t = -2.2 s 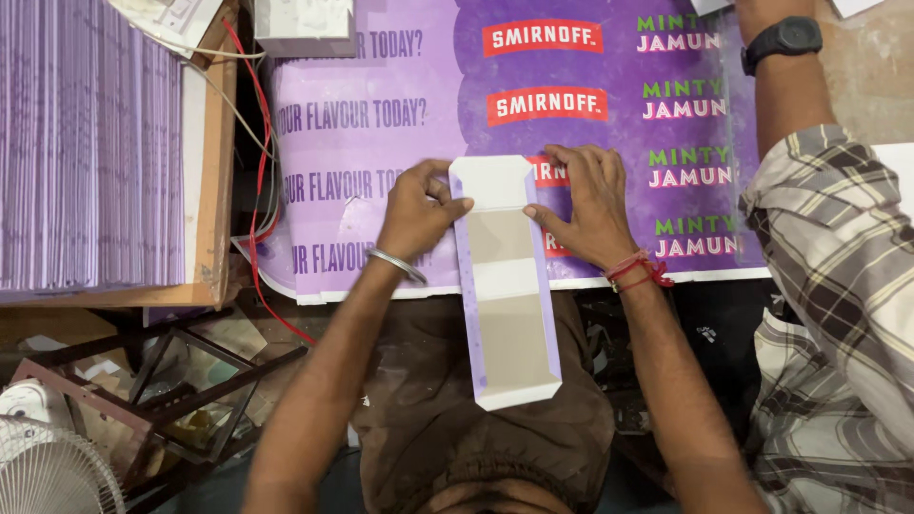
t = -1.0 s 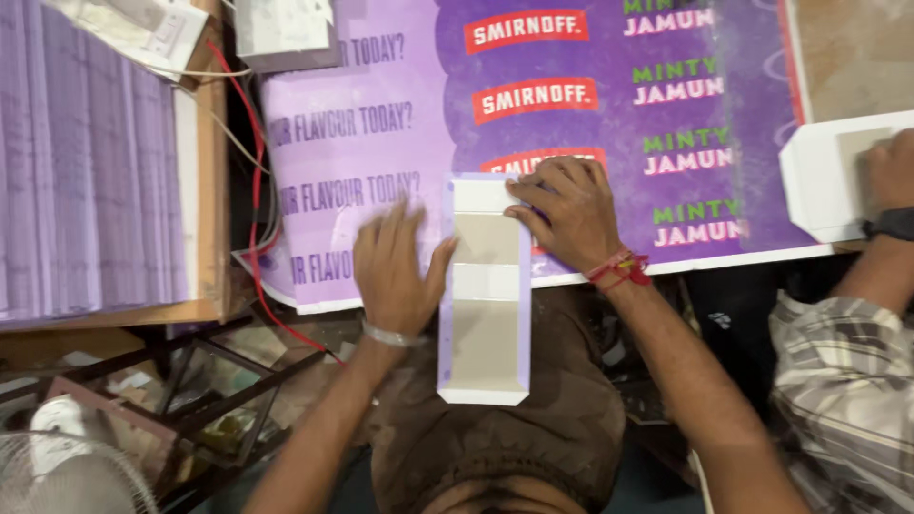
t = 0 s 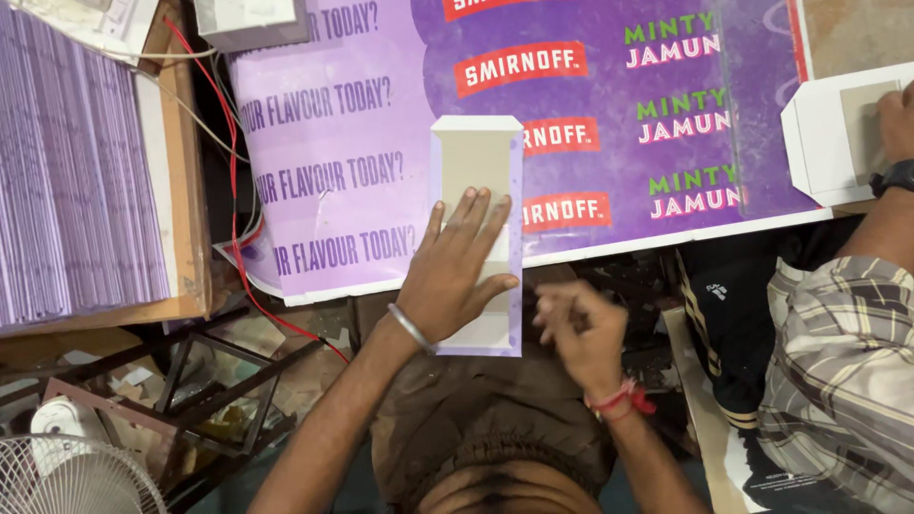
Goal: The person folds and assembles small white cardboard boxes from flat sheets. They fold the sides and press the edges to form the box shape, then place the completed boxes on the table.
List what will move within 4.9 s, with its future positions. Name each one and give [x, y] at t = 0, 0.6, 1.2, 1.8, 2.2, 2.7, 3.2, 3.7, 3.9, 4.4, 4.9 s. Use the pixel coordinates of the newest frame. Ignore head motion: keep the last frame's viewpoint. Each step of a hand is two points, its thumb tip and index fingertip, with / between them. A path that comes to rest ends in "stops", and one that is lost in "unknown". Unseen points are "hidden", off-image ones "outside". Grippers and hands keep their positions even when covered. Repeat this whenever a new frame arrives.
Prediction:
purple-edged white box cover with grey panels: [477, 237] [464, 243] [460, 243] [465, 246] [465, 253] [478, 263] [485, 268] [495, 278] [520, 267] [526, 268] [493, 266]
left hand: [515, 278]/[501, 200] [446, 208]/[413, 99] [449, 212]/[425, 96] [453, 210]/[406, 93] [452, 211]/[432, 99] [459, 195]/[418, 141] [447, 190]/[398, 157] [451, 219]/[399, 181] [463, 251]/[424, 215] [483, 211]/[471, 191] [456, 210]/[445, 171]
right hand: [543, 298]/[539, 285] [494, 170]/[517, 138] [492, 172]/[509, 141] [498, 168]/[521, 136] [496, 174]/[517, 143] [480, 191]/[502, 123] [470, 206]/[484, 115] [471, 215]/[492, 118] [471, 208]/[488, 125] [481, 183]/[502, 112] [484, 207]/[483, 142]

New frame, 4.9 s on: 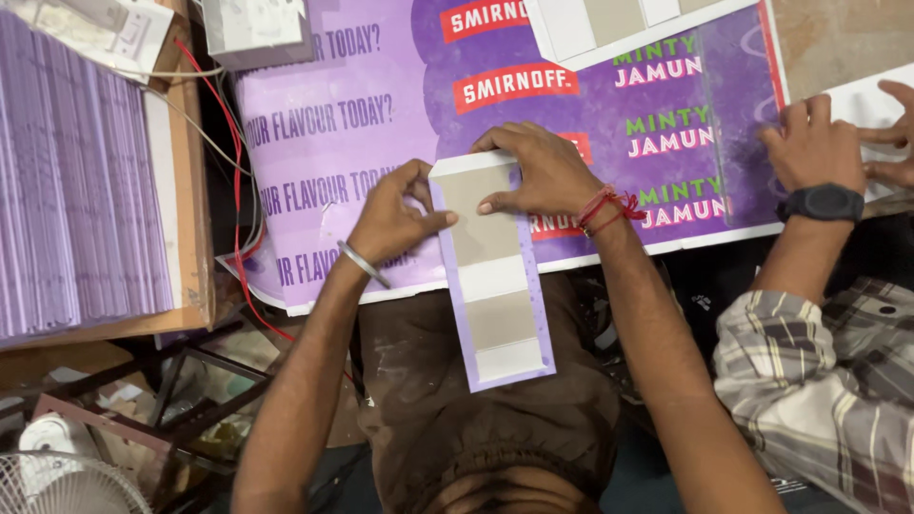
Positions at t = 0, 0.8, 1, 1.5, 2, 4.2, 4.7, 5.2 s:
purple-edged white box cover with grey panels: [643, 14] [643, 14] [643, 14] [643, 14] [643, 14] [643, 14] [643, 14] outside
left hand: [454, 218]/[443, 181] [494, 220]/[448, 155] [478, 236]/[419, 173] [478, 313]/[424, 265] [490, 300]/[436, 231] [436, 165]/[422, 147] stops
right hand: [481, 215]/[479, 152] [480, 188]/[475, 173] [491, 201]/[490, 189] [489, 197]/[503, 173] [525, 259]/[537, 214] outside [688, 44]/[688, 43] outside/[667, 20]

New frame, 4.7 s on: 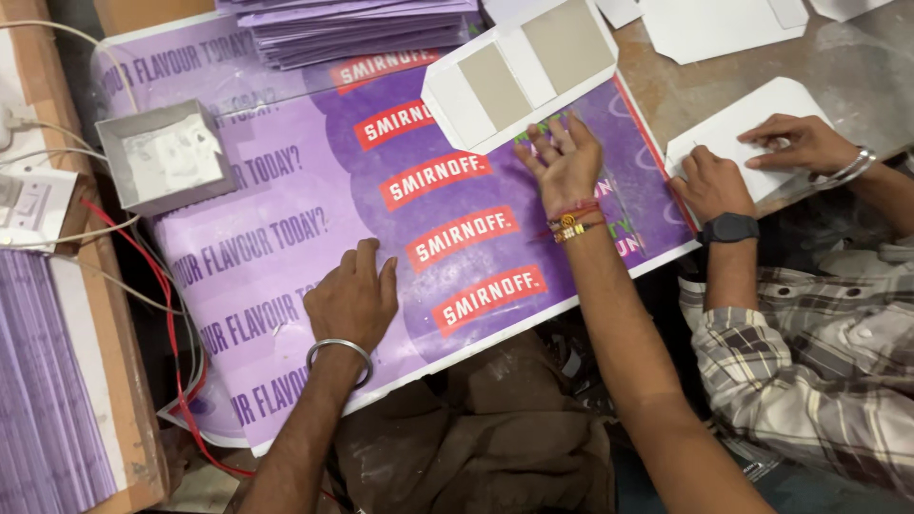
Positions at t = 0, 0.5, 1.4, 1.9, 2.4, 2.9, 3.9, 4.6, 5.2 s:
purple-edged white box cover with grey panels: [521, 71] [515, 59] [472, 250] [424, 299] [416, 313] [432, 337] [430, 335] [431, 341] [425, 321]
left hand: [390, 262]/[373, 249] [389, 262]/[370, 250] [374, 253]/[358, 226] [364, 306]/[354, 278] [354, 314]/[345, 284] [413, 362]/[366, 314] [443, 362]/[363, 307] [423, 386]/[375, 344] [397, 389]/[379, 378]
right hand: [574, 115]/[571, 109] [556, 74]/[549, 93] [514, 267]/[510, 248] [523, 328]/[513, 322] [444, 302]/[418, 247] [453, 313]/[437, 288] [437, 305]/[437, 279] [433, 327]/[426, 285] [486, 320]/[484, 275]

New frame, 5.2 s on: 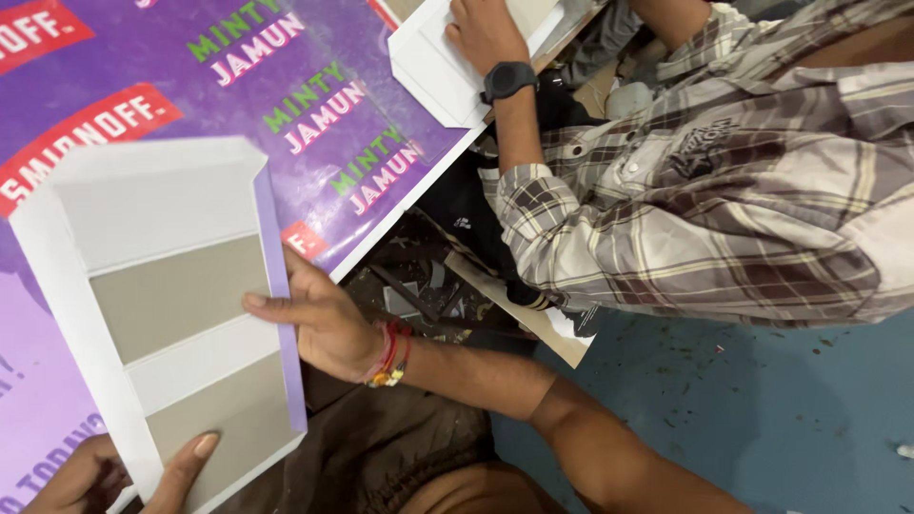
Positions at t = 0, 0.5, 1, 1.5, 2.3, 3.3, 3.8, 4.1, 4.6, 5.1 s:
purple-edged white box cover with grey panels: [179, 336] [161, 363] [161, 363] [161, 383] [152, 373] [172, 357] [152, 370] [151, 401] [171, 392] [182, 394]
left hand: [189, 429]/[157, 428] [112, 418]/[79, 403] [126, 400]/[56, 395] [152, 409]/[41, 412] [170, 395]/[1, 435] [226, 355]/[106, 346] [148, 407]/[124, 383] [116, 399]/[54, 370] [78, 364]/outside [73, 371]/outside
right hand: [256, 302]/[239, 244] [221, 292]/[167, 215] [205, 339]/[43, 275] [167, 329]/[115, 322] [193, 353]/[152, 331] [202, 334]/[162, 308] [245, 352]/[234, 322] [179, 352]/[170, 325] [161, 324]/[112, 255] [170, 331]/[117, 255]

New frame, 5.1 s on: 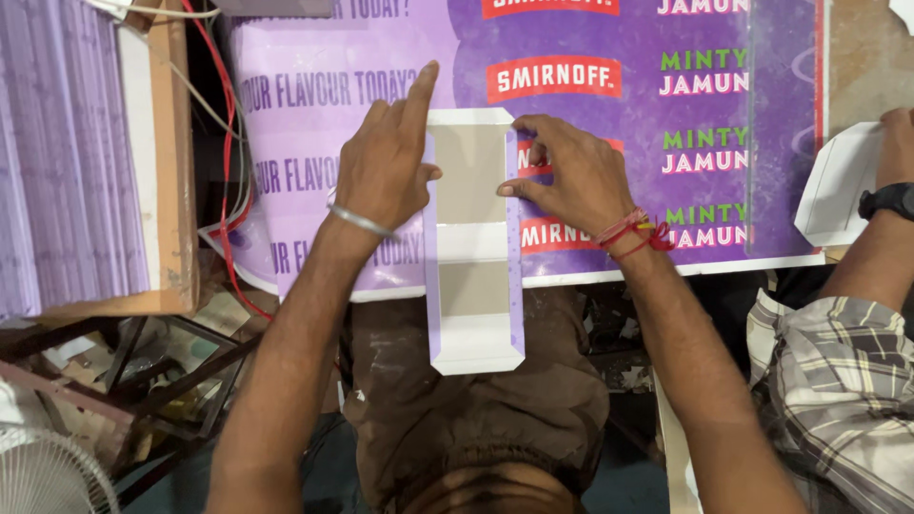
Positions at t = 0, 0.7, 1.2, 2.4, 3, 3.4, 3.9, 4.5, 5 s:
purple-edged white box cover with grey panels: [473, 241] [474, 245] [464, 249] [466, 259] [470, 207] [490, 234] [491, 236] [483, 244] [477, 240]
left hand: [431, 173]/[429, 65] [459, 178]/[415, 131] [438, 180]/[422, 129] [445, 332]/[402, 275] [514, 268]/[497, 184] [468, 265]/[455, 217] [456, 204]/[432, 209] [450, 211]/[419, 94] [448, 209]/[408, 75]
right hand: [500, 196]/[520, 126] [502, 197]/[527, 120] [492, 192]/[502, 134] [498, 178]/[518, 136] [483, 390]/[474, 396] [506, 214]/[511, 167] [501, 219]/[504, 172] [504, 177]/[531, 108] [497, 176]/[523, 87]

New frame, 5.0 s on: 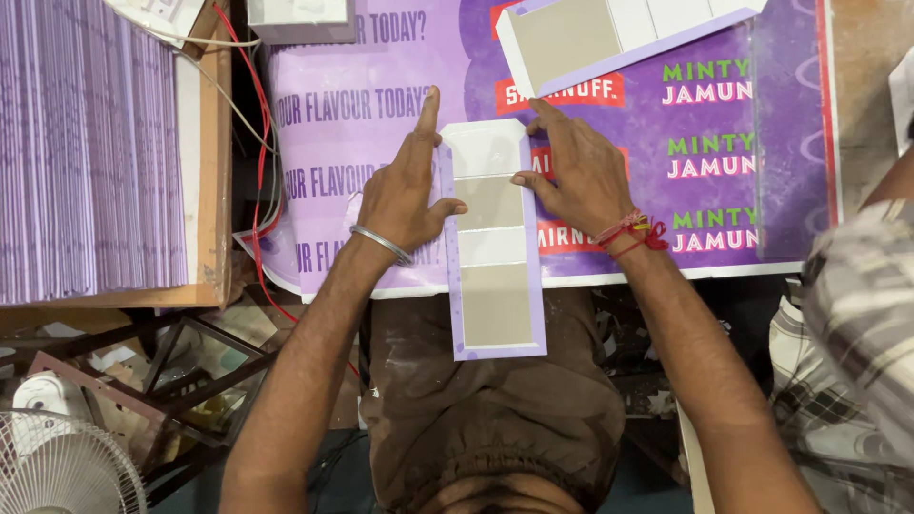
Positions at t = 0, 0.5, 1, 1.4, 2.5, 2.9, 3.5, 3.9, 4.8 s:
purple-edged white box cover with grey panels: [491, 243] [495, 242] [487, 255] [490, 263] [500, 282] [662, 115] hidden hidden hidden
purple-edged white box cover with one grey panel: [626, 26] [626, 26] [626, 26] [626, 26] [626, 26] [626, 26] [626, 26] [626, 26] [538, 229]
left hand: [465, 214]/[428, 90] [470, 210]/[473, 97] [471, 195]/[452, 160] [464, 202]/[466, 149] [497, 312]/[444, 258] [450, 177]/[446, 152] [461, 175]/[448, 158] [457, 165]/[441, 152] [500, 306]/[439, 235]
right hand: [512, 183]/[535, 99] [512, 179]/[517, 106] [513, 204]/[552, 107] [517, 199]/[517, 155] [522, 213]/[543, 169] [682, 157]/[675, 150] unknown

